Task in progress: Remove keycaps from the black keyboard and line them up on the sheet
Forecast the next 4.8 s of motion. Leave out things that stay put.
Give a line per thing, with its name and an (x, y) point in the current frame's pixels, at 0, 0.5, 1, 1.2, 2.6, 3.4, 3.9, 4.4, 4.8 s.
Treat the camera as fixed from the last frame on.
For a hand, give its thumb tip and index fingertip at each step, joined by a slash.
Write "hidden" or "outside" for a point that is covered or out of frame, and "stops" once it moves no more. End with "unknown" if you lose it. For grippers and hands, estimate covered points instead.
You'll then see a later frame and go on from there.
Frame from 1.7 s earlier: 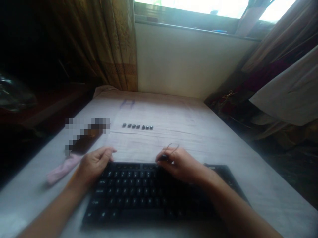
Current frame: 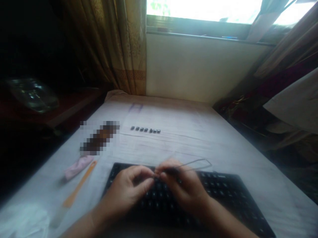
wire keycap puller: (172, 171) (165, 180) (179, 130) (171, 130) (195, 145) (178, 163) (179, 163) (193, 148) (185, 161)
black keycap: (154, 175) (153, 178) (169, 132) (164, 133) stops
black keycap: hidden hidden hidden hidden hidden hidden hidden (175, 162) (169, 169)
left hand: (153, 179)/(153, 178) (152, 180)/(153, 177) (126, 152)/(127, 153) (115, 146)/(118, 150) (120, 149)/(121, 153) (120, 150)/(120, 153) (121, 152)/(122, 155) (122, 152)/(123, 154) (141, 168)/(141, 162)
right hand: (164, 174)/(157, 174) (159, 181)/(155, 177) (171, 135)/(169, 134) (166, 133)/(165, 133) (191, 135)/(186, 149) (171, 168)/(168, 169) (172, 167)/(170, 171) (182, 150)/(180, 155) (175, 163)/(171, 167)

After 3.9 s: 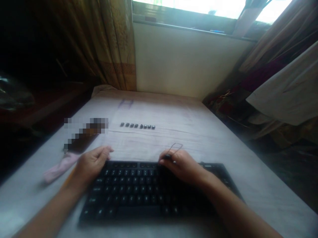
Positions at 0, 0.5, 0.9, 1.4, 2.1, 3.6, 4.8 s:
wire keycap puller: (168, 157) (180, 142) (171, 154) (161, 168) (155, 177) (163, 125) (209, 131)
black keycap: hidden (163, 156) (156, 163) (143, 174) (144, 177) (157, 128) (157, 128)
left hand: (108, 150)/(110, 153) (109, 150)/(111, 152) (128, 165)/(128, 159) (144, 179)/(146, 178) (144, 180)/(143, 176) (106, 146)/(108, 152) (106, 149)/(106, 151)
right hand: (161, 161)/(159, 165) (169, 144)/(168, 149) (162, 157)/(158, 162) (153, 172)/(146, 173) (148, 176)/(144, 176) (159, 129)/(157, 127) (195, 135)/(193, 135)

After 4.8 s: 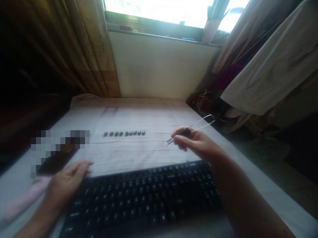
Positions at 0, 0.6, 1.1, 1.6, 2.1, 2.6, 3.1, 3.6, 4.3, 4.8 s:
wire keycap puller: (185, 133) (163, 152) (160, 160) (157, 164) (160, 163) (167, 151) (151, 166) (139, 178) (135, 182) (154, 128)
black keycap: hidden hidden hidden hidden hidden (153, 167) (126, 181) (121, 182) (124, 185) (149, 133)
left hand: (87, 164)/(89, 166) (87, 165)/(88, 165) (88, 165)/(90, 166) (88, 165)/(91, 167) (89, 166)/(92, 167) (91, 168)/(95, 167) (127, 190)/(127, 178) (126, 188)/(127, 183) (125, 191)/(125, 184) (83, 161)/(87, 160)
right hand: (173, 138)/(173, 138) (157, 162)/(157, 163) (155, 168)/(152, 169) (152, 170)/(152, 175) (155, 169)/(153, 172) (157, 154)/(157, 160) (139, 172)/(136, 178) (131, 178)/(123, 181) (133, 186)/(128, 187) (151, 133)/(150, 132)

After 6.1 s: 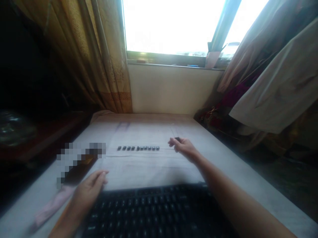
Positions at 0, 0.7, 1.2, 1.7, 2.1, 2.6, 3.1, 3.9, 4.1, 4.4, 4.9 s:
wire keycap puller: (178, 140) (182, 169) (177, 178) (177, 179) (186, 167) (176, 172) (154, 187) (147, 201) (150, 195) (172, 144) (166, 145)
black keycap: hidden hidden hidden hidden (174, 184) (162, 187) (140, 199) (139, 202) (140, 201) (167, 146) (162, 148)
right hand: (169, 137)/(168, 146) (176, 178)/(174, 177) (174, 186)/(171, 189) (174, 185)/(171, 187) (176, 173)/(176, 176) (166, 178)/(165, 182) (145, 193)/(141, 197) (141, 209)/(139, 205) (146, 196)/(142, 194) (168, 146)/(166, 146) (164, 148)/(162, 148)

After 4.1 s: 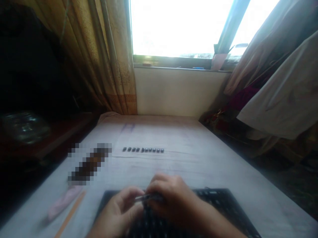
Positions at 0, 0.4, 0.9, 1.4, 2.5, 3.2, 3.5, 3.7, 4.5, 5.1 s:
wire keycap puller: (155, 197) (176, 146) (170, 148) (173, 147) (195, 150) (196, 171) (190, 176) (187, 178) (187, 178) (193, 172)
black keycap: (145, 202) (171, 148) (166, 150) stops
left hand: (144, 203)/(140, 199) (110, 172)/(112, 172) stops
right hand: (151, 198)/(147, 196) (172, 149)/(170, 148) (168, 151)/(166, 150) (170, 150)/(168, 148) (186, 141)/(181, 152) (187, 179)/(188, 180) (186, 185)/(186, 189) (185, 186)/(184, 189) (184, 186)/(185, 191) (183, 179)/(183, 180)

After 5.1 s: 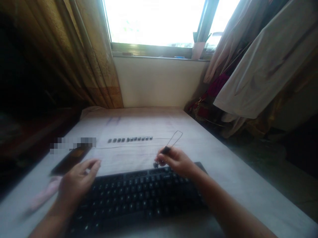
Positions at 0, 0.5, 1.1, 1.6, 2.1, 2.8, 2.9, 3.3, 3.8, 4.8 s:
wire keycap puller: (166, 151) (157, 163) (152, 169) (156, 169) (161, 135) (159, 135) (160, 135) (165, 135) (181, 137) (180, 138)
black keycap: (156, 165) (146, 173) (145, 175) (145, 170) (156, 137) stops
left hand: (101, 165)/(100, 163) (148, 177)/(149, 176) (146, 177)/(143, 173) (141, 176)/(142, 169) (100, 156)/(101, 157) (100, 158)/(100, 159) (99, 158)/(100, 159) (104, 156)/(107, 154) (118, 142)/(127, 140) (120, 141)/(126, 140)
right hand: (157, 157)/(158, 159) (149, 169)/(147, 170) (152, 170)/(148, 173) (151, 170)/(148, 167) (156, 136)/(156, 136) (155, 138)/(156, 136) unknown

